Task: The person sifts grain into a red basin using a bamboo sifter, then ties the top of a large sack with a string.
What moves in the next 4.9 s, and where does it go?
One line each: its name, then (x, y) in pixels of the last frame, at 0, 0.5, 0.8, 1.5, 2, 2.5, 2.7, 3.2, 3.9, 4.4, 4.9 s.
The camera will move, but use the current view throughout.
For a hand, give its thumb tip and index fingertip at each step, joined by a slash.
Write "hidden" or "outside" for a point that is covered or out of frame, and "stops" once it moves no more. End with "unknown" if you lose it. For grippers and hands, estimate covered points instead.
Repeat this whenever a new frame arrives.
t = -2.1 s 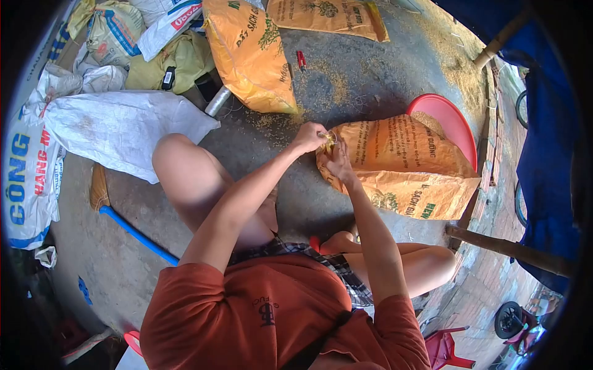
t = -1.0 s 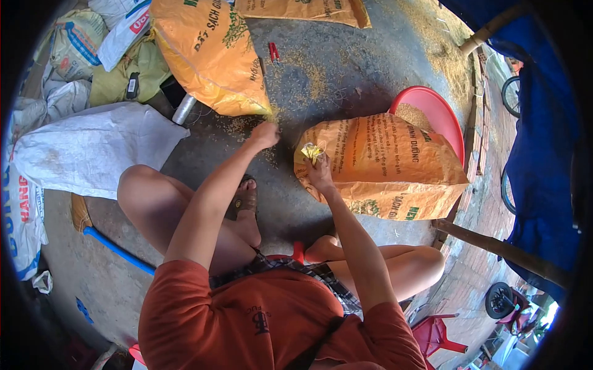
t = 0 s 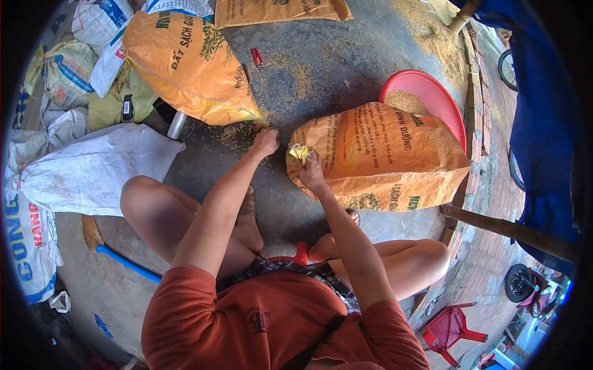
orange printed sack: (376, 158) (376, 156) (377, 157) (376, 160) (376, 159) (371, 175) stops
thin white string: hidden hidden hidden hidden (226, 158) (303, 94) (292, 58) (368, 87) (349, 68) (319, 85) (296, 88)
left hand: (278, 141)/(276, 138) (283, 141)/(276, 138) (274, 144)/(269, 140) (241, 148)/(240, 143) (249, 149)/(248, 145) (313, 84)/(322, 78) (257, 26)/(269, 16) (209, 72)/(201, 59) (272, 66)/(282, 71) (254, 65)/(259, 69) (274, 76)/(277, 83)
right hand: (297, 160)/(300, 151) (297, 162)/(299, 152) (297, 160)/(300, 151) (294, 162)/(303, 150) (296, 161)/(301, 151) (293, 111)/(308, 80) (314, 92)/(311, 95) (373, 78)/(370, 86) (410, 81)/(402, 84) (383, 98)/(380, 97) (296, 98)/(291, 85)

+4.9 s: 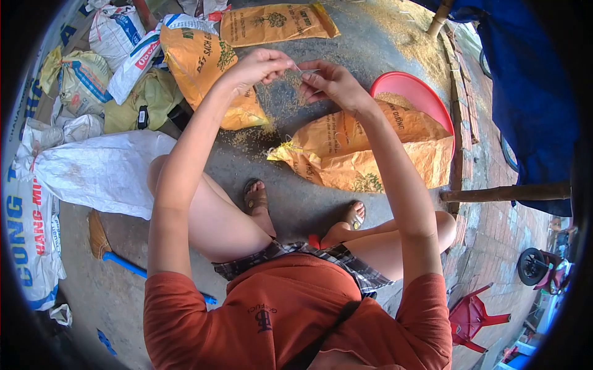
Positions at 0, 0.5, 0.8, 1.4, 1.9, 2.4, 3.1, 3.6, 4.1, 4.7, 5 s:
orange printed sack: (366, 148) (366, 148) (366, 148) (368, 150) (373, 150) (375, 150) (375, 149) (374, 147) (376, 146) stops
thin white string: (306, 71) (304, 89) (305, 72) (292, 136) (310, 147) (306, 151) (301, 154) (303, 148) (312, 150) (304, 153) (302, 141)
left hand: (290, 64)/(292, 70) (288, 60)/(296, 64) (295, 54)/(307, 55) (266, 129)/(262, 118) (294, 147)/(288, 142) (294, 158)/(289, 144) (291, 147)/(290, 148) (298, 145)/(297, 144) (308, 148)/(304, 141) (304, 150)/(297, 148) (304, 147)/(300, 144)
right hand: (307, 75)/(302, 71) (310, 85)/(308, 88) (302, 85)/(293, 90) (295, 147)/(300, 135) (311, 149)/(316, 145) (311, 155)/(312, 149) (310, 158)/(307, 142) (308, 148)/(308, 140) (313, 147)/(312, 142) (303, 156)/(307, 148) (304, 157)/(312, 137)

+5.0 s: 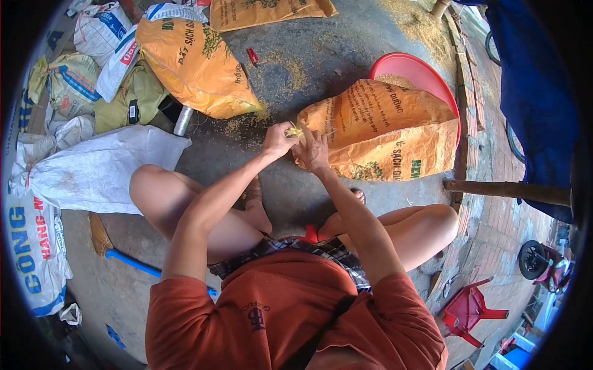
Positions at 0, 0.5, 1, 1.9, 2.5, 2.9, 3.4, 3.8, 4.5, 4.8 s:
thin white string: (295, 129) (302, 121) (288, 126) (290, 139) (287, 143) (292, 134) (299, 142) (313, 150) (312, 150) (319, 154)
left hand: (296, 136)/(293, 133) (305, 124)/(300, 121) (281, 107)/(289, 102) (292, 111)/(302, 104) (289, 119)/(296, 115) (288, 135)/(289, 133) (300, 141)/(300, 144) (319, 153)/(319, 154) (322, 153)/(318, 157) (328, 159)/(326, 162)
right hand: (297, 147)/(305, 125) (299, 134)/(305, 125) (303, 135)/(306, 126) (306, 136)/(300, 125) (305, 141)/(300, 132) (302, 140)/(302, 134) (300, 135)/(312, 132) (303, 136)/(318, 133) (311, 138)/(309, 143) (316, 148)/(315, 150)

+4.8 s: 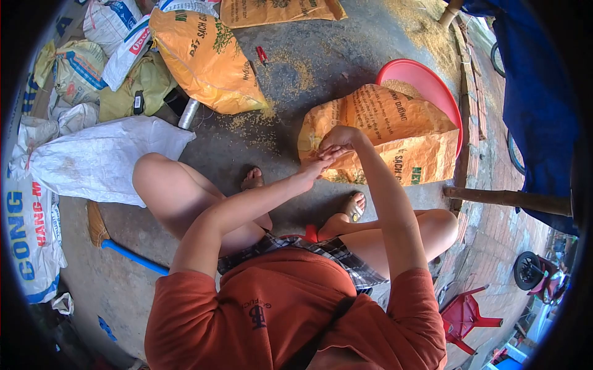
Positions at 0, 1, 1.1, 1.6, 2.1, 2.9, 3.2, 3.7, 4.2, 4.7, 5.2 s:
thin white string: (324, 154) (300, 150) (301, 149) (305, 136) (313, 137) (311, 135) (310, 141) (311, 141) (304, 136) (296, 145) (293, 155)
left hand: (333, 159)/(331, 162) (305, 143)/(301, 130) (311, 141)/(308, 130) (299, 130)/(300, 128) (302, 136)/(304, 135) (306, 137)/(303, 132) (306, 139)/(306, 136) (303, 139)/(304, 135) (296, 128)/(294, 129) (304, 149)/(308, 152) (289, 161)/(293, 164)
right hand: (322, 148)/(321, 150) (316, 138)/(314, 143) (314, 137)/(312, 140) (312, 139)/(313, 140) (320, 130)/(323, 133) (322, 111)/(326, 118) (320, 124)/(323, 133) (322, 128)/(321, 140) (322, 120)/(327, 133) (294, 156)/(299, 166) (291, 147)/(297, 134)

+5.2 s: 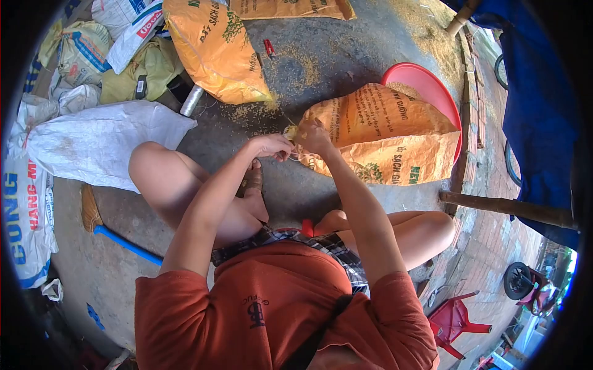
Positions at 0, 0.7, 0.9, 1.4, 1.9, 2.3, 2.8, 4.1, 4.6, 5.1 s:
thin white string: (296, 148) (305, 121) (297, 123) (297, 133) (302, 114) (298, 121) (301, 137) (288, 155) (287, 129) (319, 138)
left hand: (291, 153)/(295, 157) (285, 117)/(284, 118) (284, 117)/(282, 118) (285, 109)/(285, 111) (304, 96)/(300, 101) (338, 132)/(338, 127) (298, 136)/(296, 142) (290, 141)/(291, 143) (291, 115)/(287, 119) (311, 143)/(311, 145)
right hand: (294, 140)/(300, 128) (314, 129)/(317, 122) (306, 130)/(309, 124) (306, 135)/(311, 123) (305, 139)/(301, 132) (302, 136)/(302, 124) (309, 134)/(309, 125) (302, 141)/(312, 134) (303, 134)/(307, 120) (332, 129)/(330, 123)

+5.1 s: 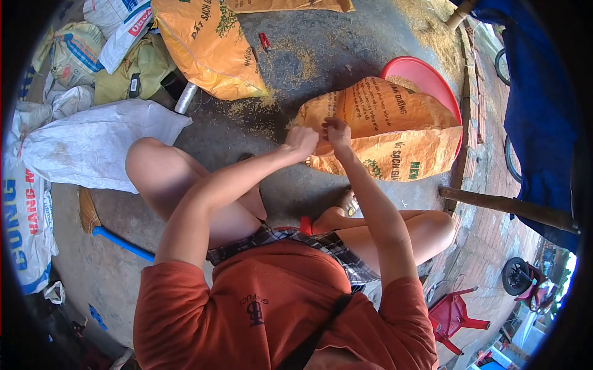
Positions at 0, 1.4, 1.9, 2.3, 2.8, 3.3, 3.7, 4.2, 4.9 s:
thin white string: (317, 134) (297, 121) (285, 124) (288, 126) (292, 123) (293, 122) (302, 125) stops
left hand: (309, 140)/(308, 142) (310, 142)/(307, 143) (279, 130)/(277, 129) (287, 118)/(286, 117) (298, 114)/(296, 114) (298, 112)/(293, 112) (303, 136)/(302, 122) (298, 128)/(296, 127) (295, 132)/(296, 126)
right hand: (330, 125)/(328, 119) (327, 135)/(324, 124) (294, 131)/(295, 120) (299, 123)/(298, 119) (298, 122)/(298, 124) (302, 122)/(302, 123) (313, 124)/(309, 125) (315, 119)/(312, 120) (309, 128)/(308, 128)

